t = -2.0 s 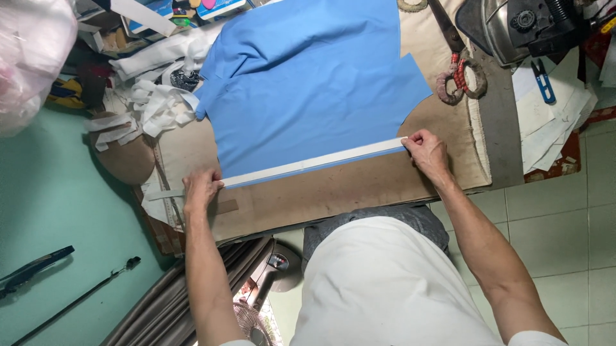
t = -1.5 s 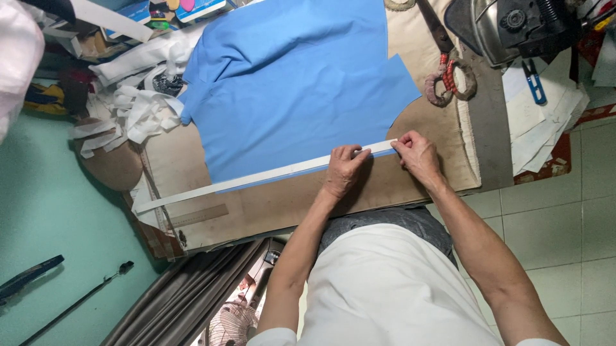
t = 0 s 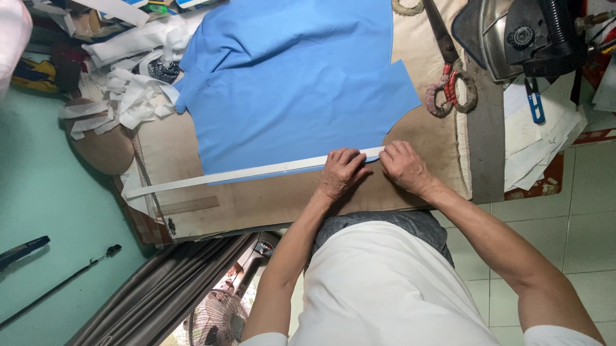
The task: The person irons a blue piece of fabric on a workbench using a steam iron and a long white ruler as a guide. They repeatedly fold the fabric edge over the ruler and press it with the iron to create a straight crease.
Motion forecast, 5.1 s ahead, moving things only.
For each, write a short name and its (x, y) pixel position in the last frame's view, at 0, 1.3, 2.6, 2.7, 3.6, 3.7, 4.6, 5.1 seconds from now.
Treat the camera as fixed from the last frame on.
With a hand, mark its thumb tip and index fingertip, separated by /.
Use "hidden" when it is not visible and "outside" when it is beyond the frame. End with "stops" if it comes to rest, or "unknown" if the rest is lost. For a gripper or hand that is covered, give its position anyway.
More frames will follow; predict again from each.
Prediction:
steam iron: (527, 37) (523, 26) (415, 168) (414, 168) (391, 174) (382, 175) (329, 177) (311, 180)
long white ruler strip: (256, 172) (255, 174) (244, 176) (244, 175) (239, 178) stops
blue fabric piece: (294, 85) (290, 85) (284, 90) (285, 88) (285, 89) (282, 88) (275, 88) (271, 90)
left hand: (370, 167)/(365, 155) (356, 156)/(362, 156) (361, 157)/(366, 159) (358, 156)/(365, 158) (290, 171)/(284, 172) (288, 169)/(284, 170) (246, 178)/(242, 177) (243, 176)/(239, 176)
right hand: (379, 160)/(386, 157) outside (412, 189)/(412, 172) (412, 189)/(411, 173) (378, 195)/(382, 179) (363, 197)/(373, 181) (313, 196)/(313, 184) (292, 200)/(293, 186)

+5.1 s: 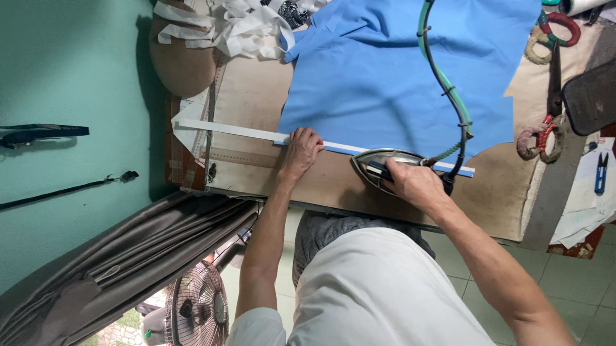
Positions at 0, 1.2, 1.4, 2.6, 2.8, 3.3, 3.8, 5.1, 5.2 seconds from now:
steam iron: (398, 172) (356, 163) (342, 159) (330, 156) (329, 156) (309, 152) (296, 143) (442, 197) (458, 200)
short translucent brown ruler: (243, 159) (243, 159) (243, 159) (243, 159) (243, 159) (243, 159) (236, 156) (319, 153) (346, 159)
left hand: (324, 146)/(320, 146) (295, 139)/(288, 139) (295, 141)/(288, 139) (278, 139)/(270, 138) (277, 138)/(269, 138) (276, 136)/(269, 133) (241, 154)/(246, 149) (338, 155)/(350, 153) (367, 164)/(379, 163)
right hand: (385, 184)/(391, 170) (344, 175)/(351, 162) (328, 172)/(333, 157) (315, 168)/(321, 154) (312, 167)/(319, 152) (283, 163)/(296, 150) (272, 153)/(281, 144) (430, 199)/(451, 191) (451, 199)/(471, 196)

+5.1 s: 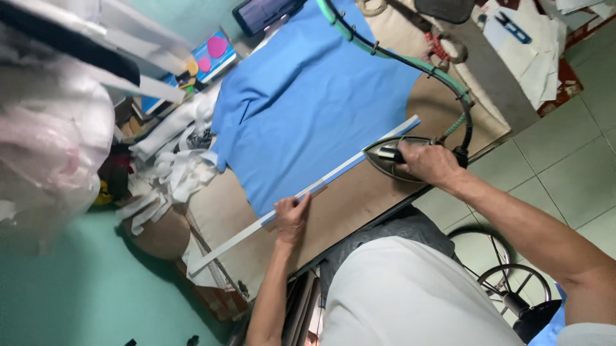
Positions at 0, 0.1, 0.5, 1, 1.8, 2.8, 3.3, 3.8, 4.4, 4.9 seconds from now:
steam iron: (409, 159) (423, 151) (453, 138) (492, 70) outside stops
short translucent brown ruler: (296, 208) (319, 195) (372, 160) (404, 141) (378, 199) stops
left hand: (305, 201)/(311, 193) (330, 189)/(337, 181) (381, 154)/(395, 143) (426, 133)/(432, 122) (336, 190)/(332, 177) (317, 179)/(318, 176) (368, 162)/(365, 152) (370, 160)/(365, 155) (360, 153)/(356, 154) (377, 138)/(372, 139)
right hand: (399, 171)/(407, 152) (413, 157)/(425, 142) (435, 135)/(455, 127) (487, 55)/(501, 46) (438, 20)/(450, 25) (407, 122)/(406, 120) (408, 117)/(408, 110) (400, 143)/(401, 142) (391, 138)/(391, 131) (390, 127)/(391, 123)

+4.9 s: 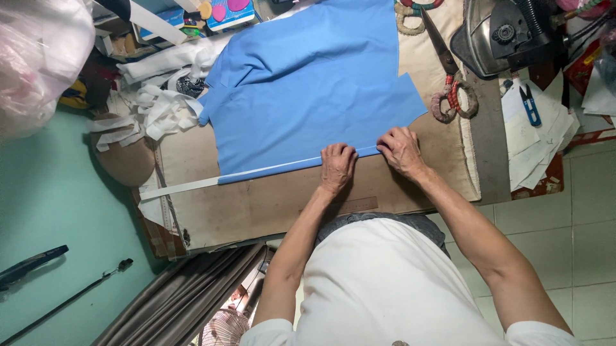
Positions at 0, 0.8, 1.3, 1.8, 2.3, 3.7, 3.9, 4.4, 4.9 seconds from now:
steam iron: (508, 37) (508, 37) (508, 37) (506, 27) (507, 49) (405, 155) (393, 157) (357, 159) (347, 160)
long white ruler strip: (269, 168) (268, 167) (266, 166) (268, 165) (257, 170) (251, 173) (248, 175) stops
blue fabric piece: (308, 88) (308, 89) (306, 89) (301, 84) (297, 86) (296, 92) (294, 93) stops
left hand: (357, 153)/(353, 152) (359, 152)/(357, 150) (359, 152)/(365, 150) (353, 151)/(363, 145) (355, 152)/(365, 147) (310, 160)/(304, 161) (309, 160)/(303, 162) (286, 164)/(282, 165) (268, 168)/(264, 170)
right hand: (376, 148)/(379, 144) (380, 145)/(384, 144) (383, 144)/(385, 142) outside (495, 40)/(514, 40) (390, 171)/(400, 156) (376, 173)/(388, 158) (342, 178)/(349, 162) (332, 177)/(335, 163)

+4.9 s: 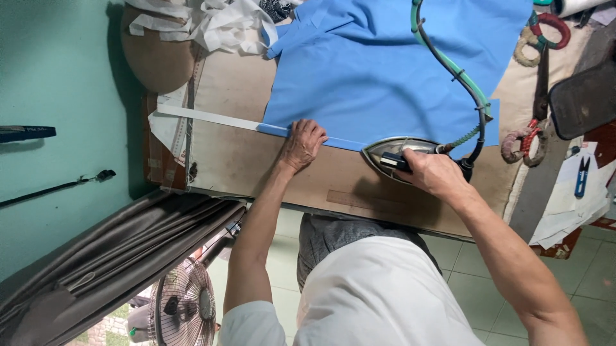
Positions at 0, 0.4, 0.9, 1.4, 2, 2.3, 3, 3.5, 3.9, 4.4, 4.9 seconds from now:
steam iron: (409, 161) (366, 152) (363, 151) (356, 149) (355, 149) (356, 148) (340, 147) (336, 146) (318, 144) (309, 142) (310, 143)
long white ruler strip: (300, 134) (303, 136) (305, 133) (303, 134) (305, 135) (305, 135) (303, 136) (304, 134) (305, 135) (315, 137) (315, 137)
left hand: (328, 138)/(320, 137) (316, 135)/(309, 134) (287, 129)/(282, 130) (283, 137)/(269, 130) (298, 134)/(291, 133) (295, 131)/(288, 132) (295, 131)/(287, 131) (270, 125)/(265, 127) (269, 125)/(264, 127) (248, 132)/(251, 125) (267, 154)/(266, 135)
right hand: (398, 174)/(409, 162) (354, 167)/(364, 154) (350, 165)/(360, 152) (342, 164)/(351, 151) (342, 164)/(352, 152) (341, 164)/(351, 151) (324, 163)/(333, 148) (323, 161)/(331, 147) (302, 157)/(310, 143) (291, 156)/(299, 140) (292, 155)/(301, 141)

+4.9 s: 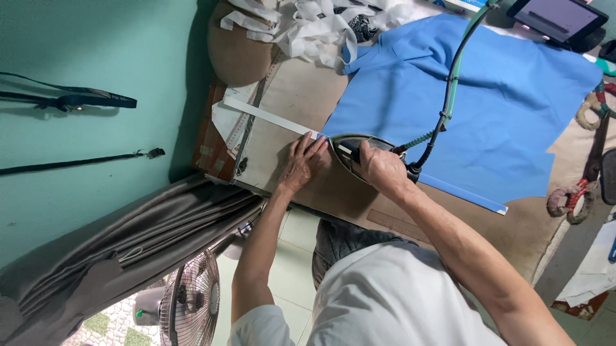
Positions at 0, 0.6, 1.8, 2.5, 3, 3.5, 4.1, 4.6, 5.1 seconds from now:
steam iron: (372, 160) (358, 149) (347, 140) (447, 196) (508, 243) (544, 257) outside hidden hidden
blue fabric piece: (457, 106) (457, 106) (457, 106) (457, 106) (457, 106) (457, 106) (457, 106) (457, 106) (472, 111)
short translucent brown ruler: (404, 228) (404, 228) hidden (359, 155) (423, 177) (464, 196) (450, 225) (378, 203) (272, 164)
left hand: (326, 161)/(329, 143) (326, 160)/(316, 138) (316, 207)/(324, 201) (367, 156)/(371, 151) (435, 181)/(452, 187) (485, 203)/(497, 207) (475, 240)/(488, 239) (389, 206)/(394, 199) (283, 148)/(281, 149)
right hand: (355, 167)/(366, 156) (333, 154)/(351, 146) (326, 144)/(335, 137) (428, 197)/(445, 193) (507, 228)/(520, 241) (547, 241)/(556, 244) outside (598, 191)/(584, 198) (490, 209)/(496, 200)

